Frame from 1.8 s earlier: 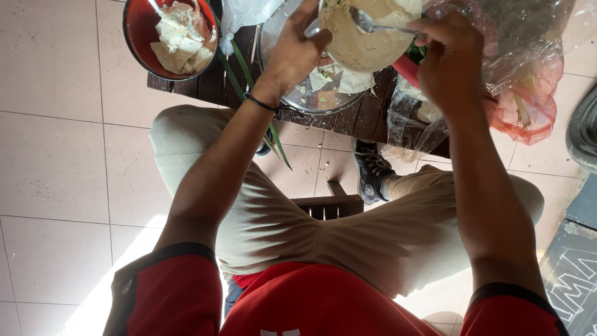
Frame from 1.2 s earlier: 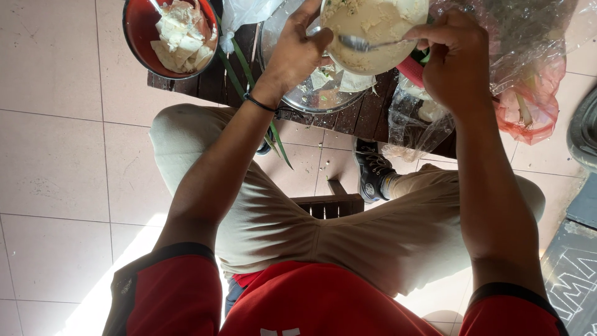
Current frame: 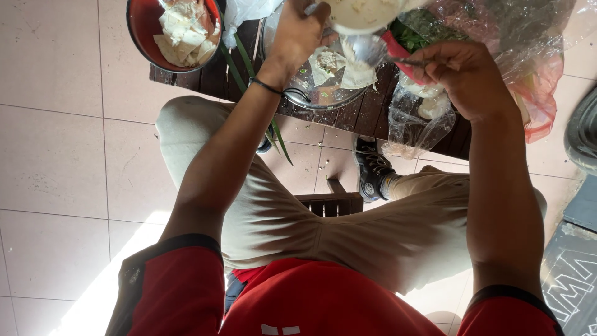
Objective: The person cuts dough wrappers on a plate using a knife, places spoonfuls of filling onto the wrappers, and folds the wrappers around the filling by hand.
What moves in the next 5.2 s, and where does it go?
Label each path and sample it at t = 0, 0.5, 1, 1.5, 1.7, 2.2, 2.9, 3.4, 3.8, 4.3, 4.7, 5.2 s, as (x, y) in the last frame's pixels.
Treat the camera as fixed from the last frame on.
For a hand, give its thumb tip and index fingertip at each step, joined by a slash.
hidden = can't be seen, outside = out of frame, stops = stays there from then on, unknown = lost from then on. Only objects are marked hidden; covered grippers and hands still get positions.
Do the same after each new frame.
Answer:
metal spoon: (396, 59) (351, 56) (341, 58) (350, 67) (346, 58) (359, 55) (342, 68) (359, 57) (339, 51) (342, 47) (335, 48) (336, 57)
triangular dough wrapper with filling: (326, 65) (320, 54) (323, 56) (319, 55) (313, 47) (315, 52) (314, 50) (312, 52) (317, 55) (315, 55) (318, 59) (313, 56)
left hand: (329, 6)/outside (294, 18)/(297, 12) (302, 38)/(304, 35) (296, 40)/(302, 36) (298, 40)/(303, 33) (300, 38)/(304, 26) (295, 32)/(303, 28) (289, 37)/(297, 32) (295, 32)/(293, 27) (287, 35)/(300, 28) (280, 42)/(294, 31) (286, 35)/(302, 27)
right hand: (426, 66)/(412, 62) (390, 78)/(371, 62) (373, 78)/(356, 63) (386, 72)/(371, 71) (384, 69)/(368, 67) (402, 70)/(381, 62) (371, 79)/(356, 73) (407, 71)/(381, 64) (370, 66)/(357, 58) (383, 50)/(367, 50) (373, 45)/(356, 45) (373, 58)/(354, 60)

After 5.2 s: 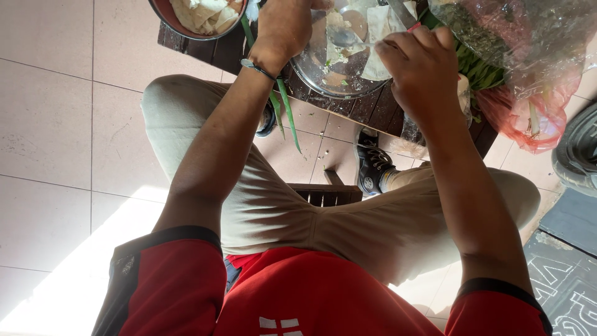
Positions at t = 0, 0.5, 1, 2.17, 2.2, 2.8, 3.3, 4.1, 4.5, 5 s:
metal spoon: (364, 44) (376, 34) (374, 68) (368, 56) (366, 56) (371, 50) (365, 82) (379, 51) (390, 65) (516, 6)
left hand: (307, 11)/(325, 4) (306, 11)/(325, 4) (307, 11)/(327, 3) (315, 10)/(319, 6) (314, 11)/(318, 6) (313, 15)/(314, 9) (311, 15)/(311, 5) (314, 14)/(322, 7) (314, 15)/(326, 8) outside
right hand: (403, 51)/(383, 49) (416, 44)/(399, 41) (421, 75)/(399, 73) (412, 73)/(392, 63) (409, 73)/(390, 64) (408, 66)/(394, 63) (408, 90)/(388, 83) (420, 70)/(403, 63) (425, 74)/(413, 75) (546, 41)/(522, 20)

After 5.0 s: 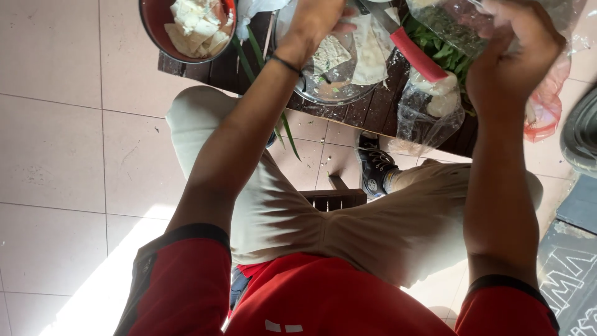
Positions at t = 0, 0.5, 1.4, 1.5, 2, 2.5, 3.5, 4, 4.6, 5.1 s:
white bowl of filling: hidden (392, 10) (380, 32) (377, 33) (383, 36) (380, 33) (364, 28) (374, 30) (380, 35) hidden
metal spoon: (478, 5) (442, 20) (393, 40) (394, 41) (407, 34) (401, 45) (401, 38) (403, 43) (392, 46) (376, 59)
left hand: outside (352, 5)/outside (344, 25)/(340, 24) (342, 36)/(333, 28) (347, 37)/(347, 21) (340, 26)/(340, 27) (332, 12)/(336, 17) (336, 16)/(336, 16) (340, 27)/(340, 24) (340, 10)/(342, 14)
right hand: (512, 33)/(484, 16) (474, 28)/outside (437, 43)/(419, 42) (436, 45)/(420, 44) (441, 51)/(435, 39) (448, 50)/(431, 46) (444, 40)/(436, 40) (451, 38)/(435, 43) (427, 48)/(419, 47) (419, 67)/(404, 61)

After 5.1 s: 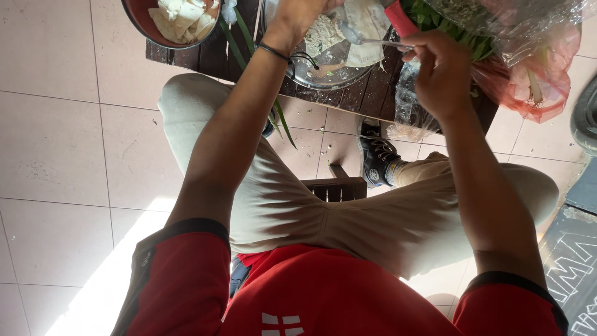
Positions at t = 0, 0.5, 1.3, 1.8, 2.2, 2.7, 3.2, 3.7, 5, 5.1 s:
metal spoon: (377, 41) (357, 49) (360, 72) (351, 53) (347, 58) (353, 57) hidden hidden hidden hidden
triangular dough wrapper with filling: (322, 35) (318, 35) (313, 33) (313, 29) (313, 30) (316, 29) (309, 33) (312, 39) (328, 25) (332, 22)
left hand: outside outside (293, 15)/outside (293, 14)/outside (292, 18)/outside (298, 16)/outside outside outside (327, 11)/outside (330, 8)/outside
right hand: (424, 48)/(407, 42) (385, 69)/(376, 61) (386, 84)/(383, 83) (374, 73)/(376, 72) (371, 75)/(375, 78) (386, 74)/(389, 76) outside (455, 15)/outside (336, 63)/(347, 13) (337, 65)/(338, 14)

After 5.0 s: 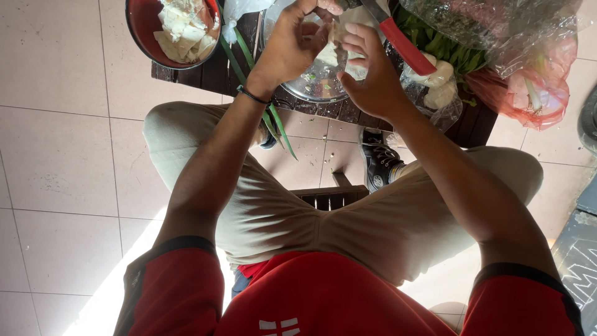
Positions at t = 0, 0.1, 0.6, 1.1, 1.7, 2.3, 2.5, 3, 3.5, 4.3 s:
triangular dough wrapper with filling: (329, 49) (332, 47) (354, 50) (363, 66) (372, 76) (367, 74) (365, 72) (366, 84) (332, 62) (323, 57)
left hand: (329, 29)/(336, 8) (332, 26)/(337, 7) (322, 20)/(317, 1) (321, 36)/(375, 54) (339, 53)/(376, 49) (331, 45)/(369, 38) (327, 38)/(368, 33) (335, 43)/(374, 39) (336, 34)/(338, 17) (330, 35)/(325, 12)
right hand: (338, 78)/(348, 30) (339, 79)/(339, 30) (368, 62)/(359, 39) (379, 71)/(361, 53) (375, 88)/(373, 66) (394, 82)/(401, 39) (402, 73)/(397, 45) (391, 90)/(386, 80) (384, 86)/(381, 61) (378, 85)/(374, 63)

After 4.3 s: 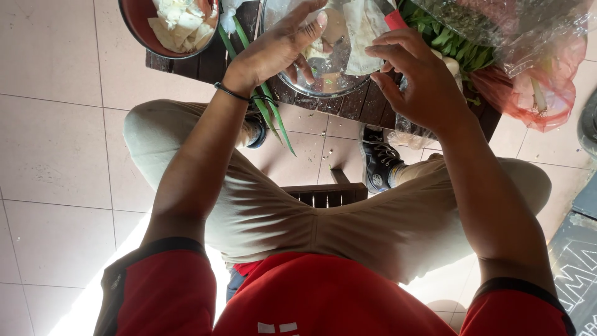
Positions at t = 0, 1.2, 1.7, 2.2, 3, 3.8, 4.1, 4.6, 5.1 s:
triangular dough wrapper with filling: (315, 47) (308, 39) (319, 50) (320, 60) (322, 62) (324, 67) (324, 67) (323, 61) (322, 62)
left hand: (322, 22)/outside (289, 39)/(292, 15) (298, 44)/(307, 22) (313, 58)/(316, 47) (320, 53)/(316, 49) (326, 59)/(325, 49) (328, 57)/(325, 52) (322, 48)/(323, 32) (321, 53)/(320, 31)
right hand: (373, 79)/(369, 55) (340, 82)/(334, 60) (346, 75)/(342, 50) (345, 78)/(342, 57) (346, 77)/(343, 57) (341, 87)/(337, 61) (340, 86)/(333, 61) stops

